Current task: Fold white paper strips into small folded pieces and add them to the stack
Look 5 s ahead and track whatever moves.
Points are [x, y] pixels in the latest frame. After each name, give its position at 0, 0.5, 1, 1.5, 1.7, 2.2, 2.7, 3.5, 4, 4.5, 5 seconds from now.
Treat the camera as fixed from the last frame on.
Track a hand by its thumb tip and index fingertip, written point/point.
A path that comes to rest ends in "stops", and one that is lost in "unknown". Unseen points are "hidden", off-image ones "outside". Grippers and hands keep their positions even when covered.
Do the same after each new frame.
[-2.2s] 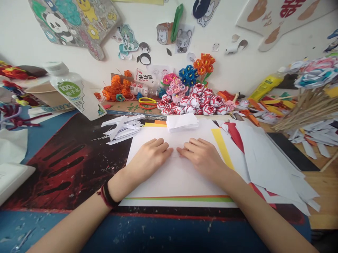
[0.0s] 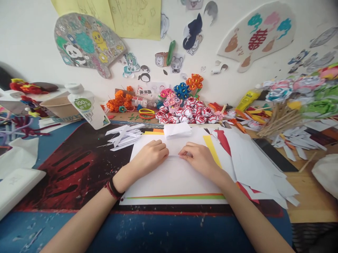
narrow folded white paper strip: [174, 156] [175, 158] [176, 157] [175, 155] [176, 154] [132, 136] hidden hidden hidden hidden hidden
small white paper rectangle: [177, 129] [177, 129] [177, 129] [177, 129] [177, 129] [177, 129] [182, 130] [185, 130] [178, 139] [177, 141] [173, 149]
left hand: [167, 154]/[165, 157] [167, 159]/[163, 161] [173, 158]/[170, 159] [169, 155]/[170, 159] [168, 153]/[170, 158] [135, 130]/[137, 133] [174, 136]/[173, 134] [176, 137]/[176, 140] [167, 140]/[174, 139] [178, 140]/[183, 139] [178, 141]/[176, 142]
right hand: [183, 155]/[181, 157] [186, 160]/[183, 160] [180, 158]/[179, 159] [182, 156]/[179, 159] [184, 154]/[181, 156] [193, 139]/[189, 137] [194, 133]/[189, 130] [190, 133]/[187, 136] [183, 145]/[177, 138] [180, 142]/[176, 141] [180, 140]/[178, 137]

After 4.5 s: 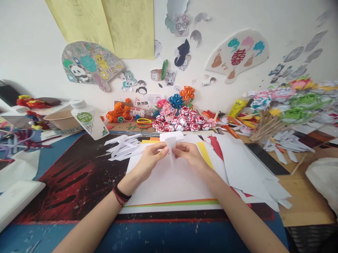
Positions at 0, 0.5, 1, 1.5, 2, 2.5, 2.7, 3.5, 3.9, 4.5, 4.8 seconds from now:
small white paper rectangle: [171, 148] [167, 156] [171, 161] [169, 162] [170, 164] [170, 166] [170, 166] [172, 163] [163, 152] [171, 146] [174, 140]
left hand: [170, 148]/[176, 146] [172, 149]/[170, 150] [173, 150]/[170, 152] [171, 149]/[171, 154] [172, 149]/[173, 156] [170, 147]/[168, 150] [170, 147]/[168, 151] [169, 148]/[167, 159] [161, 143]/[160, 152] [168, 149]/[165, 158] [170, 151]/[167, 160]
right hand: [173, 149]/[170, 149] [173, 147]/[172, 145] [174, 150]/[175, 149] [173, 151]/[174, 150] [174, 150]/[174, 152] [175, 150]/[174, 153] [174, 150]/[174, 154] [175, 147]/[176, 151] [166, 137]/[166, 139] [175, 133]/[176, 132] [180, 130]/[181, 131]

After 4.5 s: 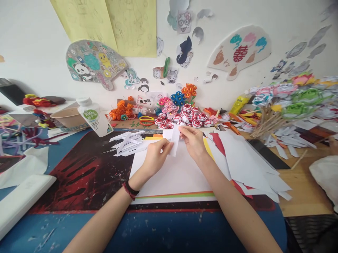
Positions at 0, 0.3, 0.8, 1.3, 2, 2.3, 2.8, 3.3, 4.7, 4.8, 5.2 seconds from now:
small white paper rectangle: [175, 141] [178, 135] [176, 134] [168, 142] [168, 145] [168, 147] [170, 147] [170, 146] [173, 151] [174, 151] [176, 150]
left hand: [172, 144]/[169, 152] [174, 146]/[171, 154] [170, 142]/[168, 153] [167, 138]/[165, 139] [159, 137]/[160, 140] [157, 138]/[157, 137] [163, 139]/[165, 138] [164, 136]/[165, 138] [164, 138]/[165, 141] [164, 138]/[165, 140] [167, 141]/[161, 151]
right hand: [179, 128]/[179, 128] [184, 126]/[184, 126] [184, 125]/[178, 126] [169, 141]/[163, 135] [171, 138]/[174, 148] [165, 144]/[164, 141] [166, 142]/[167, 144] [168, 141]/[165, 140] [168, 144]/[181, 150] stops

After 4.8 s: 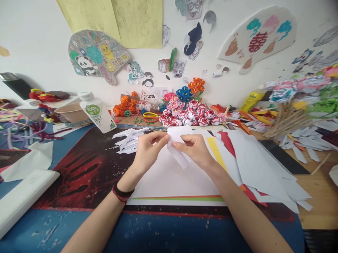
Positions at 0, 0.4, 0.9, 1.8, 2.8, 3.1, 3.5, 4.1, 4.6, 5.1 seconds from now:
small white paper rectangle: [180, 151] [182, 150] [182, 151] [184, 131] [172, 129] [172, 130] [172, 130] [173, 130] stops
left hand: [170, 137]/[170, 139] [173, 139]/[167, 151] [171, 140]/[166, 151] [175, 139]/[172, 142] [177, 141]/[176, 145] [174, 139]/[174, 146] [174, 139]/[174, 146] [176, 142]/[178, 144] [176, 142]/[178, 144] [172, 137]/[171, 145]
right hand: [174, 143]/[190, 149] [175, 142]/[191, 149] [176, 144]/[176, 147] [177, 140]/[176, 142] [178, 141]/[178, 145] [178, 142]/[181, 147] stops

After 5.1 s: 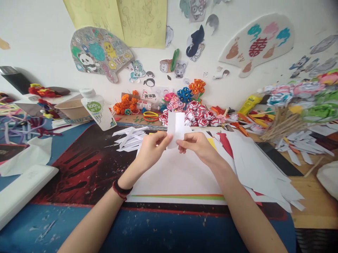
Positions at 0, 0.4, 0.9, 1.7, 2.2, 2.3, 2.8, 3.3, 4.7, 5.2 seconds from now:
small white paper rectangle: [176, 129] [178, 128] [177, 128] [180, 129] [182, 129] [182, 129] [183, 129] [186, 129] [181, 132] [178, 140]
left hand: [172, 136]/[171, 144] [167, 142]/[176, 143] [173, 139]/[171, 139] [172, 137]/[169, 131] [173, 138]/[171, 144] [173, 138]/[171, 145] [173, 137]/[172, 146] [179, 142]/[175, 151] [172, 136]/[170, 146] [169, 133]/[169, 138]
right hand: [178, 142]/[179, 147] [181, 139]/[182, 146] [176, 144]/[174, 140] [173, 143]/[171, 139] [175, 143]/[172, 140] [175, 143]/[172, 141] [178, 143]/[174, 141] [180, 140]/[179, 143] [177, 148]/[172, 144] [174, 156]/[173, 153]

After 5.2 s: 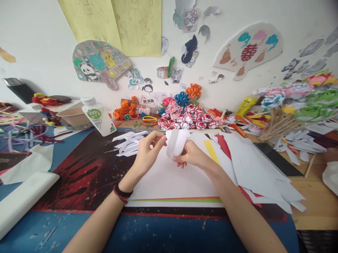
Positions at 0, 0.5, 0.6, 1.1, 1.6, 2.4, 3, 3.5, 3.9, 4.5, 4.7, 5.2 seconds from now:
small white paper rectangle: [176, 143] [172, 146] [170, 145] [176, 152] [175, 152] [177, 147] [177, 150] stops
left hand: [166, 137]/[166, 142] [165, 138]/[164, 143] [165, 137]/[164, 142] [170, 142]/[169, 144] [168, 144]/[172, 141] [171, 141]/[170, 142] [171, 141]/[169, 143] [171, 143]/[167, 145] [170, 142]/[171, 144] [172, 144]/[169, 148] [171, 145]/[168, 148] [170, 141]/[169, 144]
right hand: [171, 159]/[171, 156] [175, 163]/[167, 154] [177, 158]/[166, 146] [174, 146]/[171, 147] [173, 146]/[172, 148] [173, 146]/[173, 148] [173, 149]/[176, 151] [172, 147]/[180, 153] [174, 145]/[181, 152] [172, 149]/[176, 153] [172, 149]/[175, 153] [173, 147]/[182, 154]

